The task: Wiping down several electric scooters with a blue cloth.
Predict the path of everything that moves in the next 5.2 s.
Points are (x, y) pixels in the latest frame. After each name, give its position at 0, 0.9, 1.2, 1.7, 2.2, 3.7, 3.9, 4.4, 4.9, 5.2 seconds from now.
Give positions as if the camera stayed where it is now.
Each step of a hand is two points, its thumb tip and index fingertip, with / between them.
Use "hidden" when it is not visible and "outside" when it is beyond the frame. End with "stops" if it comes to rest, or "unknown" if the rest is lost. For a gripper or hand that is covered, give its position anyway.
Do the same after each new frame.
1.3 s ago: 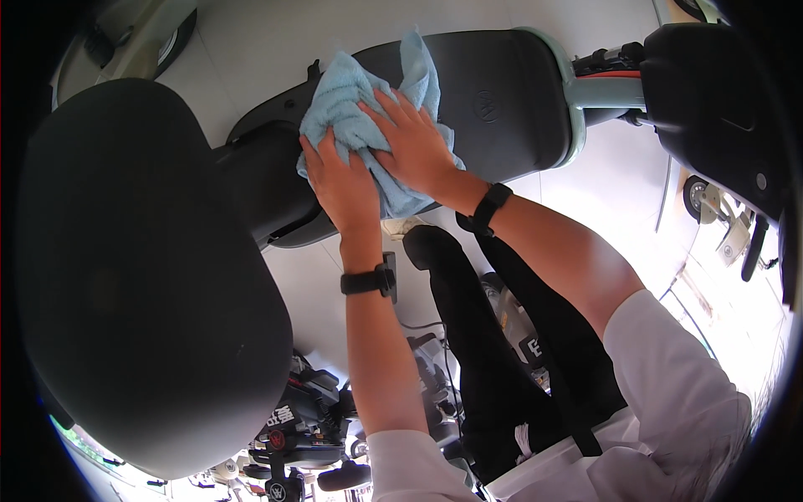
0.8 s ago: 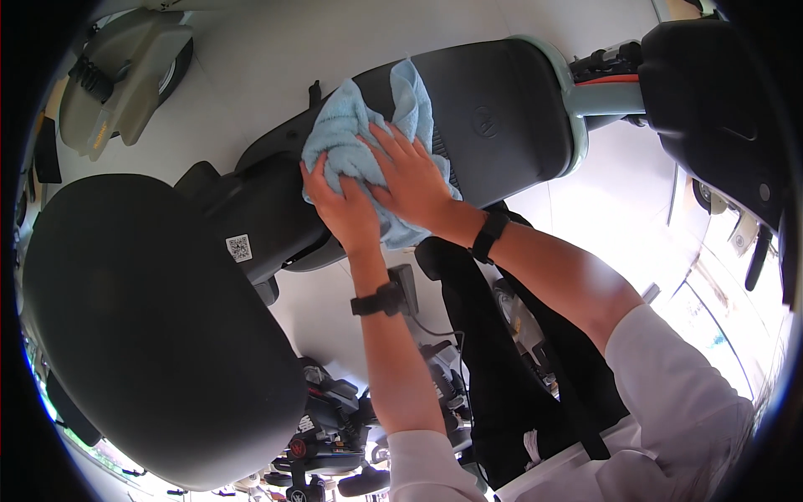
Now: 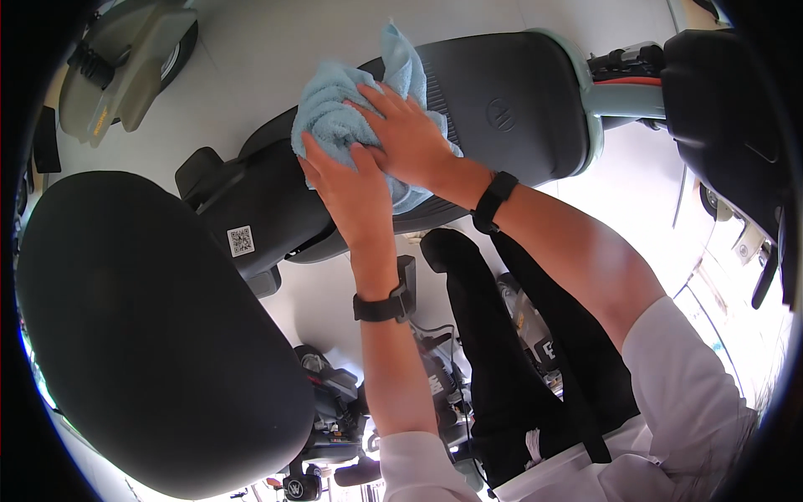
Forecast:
light blue cloth: (366, 119) (334, 107) (325, 122) (352, 114) (394, 190) (397, 190) (383, 193) (413, 204) (513, 179) (535, 215)
left hand: (353, 143)/(307, 131) (290, 134)/(259, 121) (299, 138)/(263, 134) (334, 118)/(289, 123) (388, 224)/(355, 211) (376, 244)/(349, 216) (357, 248)/(325, 227) (356, 265)/(338, 240) (507, 211)/(510, 185) (516, 229)/(509, 195)
right hand: (361, 149)/(347, 100) (335, 135)/(317, 92) (323, 144)/(309, 107) (351, 143)/(334, 100) (414, 241)/(394, 202) (410, 235)/(391, 204) (384, 245)/(358, 215) (422, 248)/(388, 225) (540, 208)/(536, 170) (551, 215)/(544, 184)

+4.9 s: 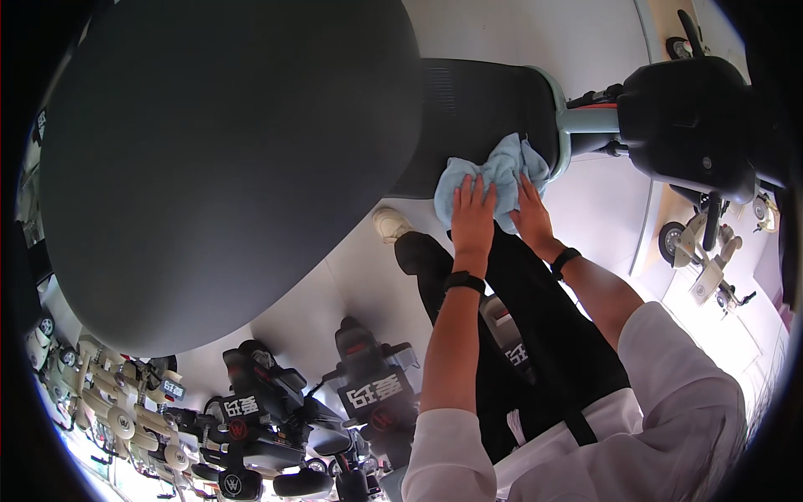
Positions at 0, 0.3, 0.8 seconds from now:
light blue cloth: (493, 179) (511, 208) (620, 192)
left hand: (486, 204)/(491, 182) (495, 215)/(491, 187) (600, 258)/(599, 193)
right hand: (513, 210)/(513, 175) (523, 210)/(519, 187) (604, 244)/(628, 201)

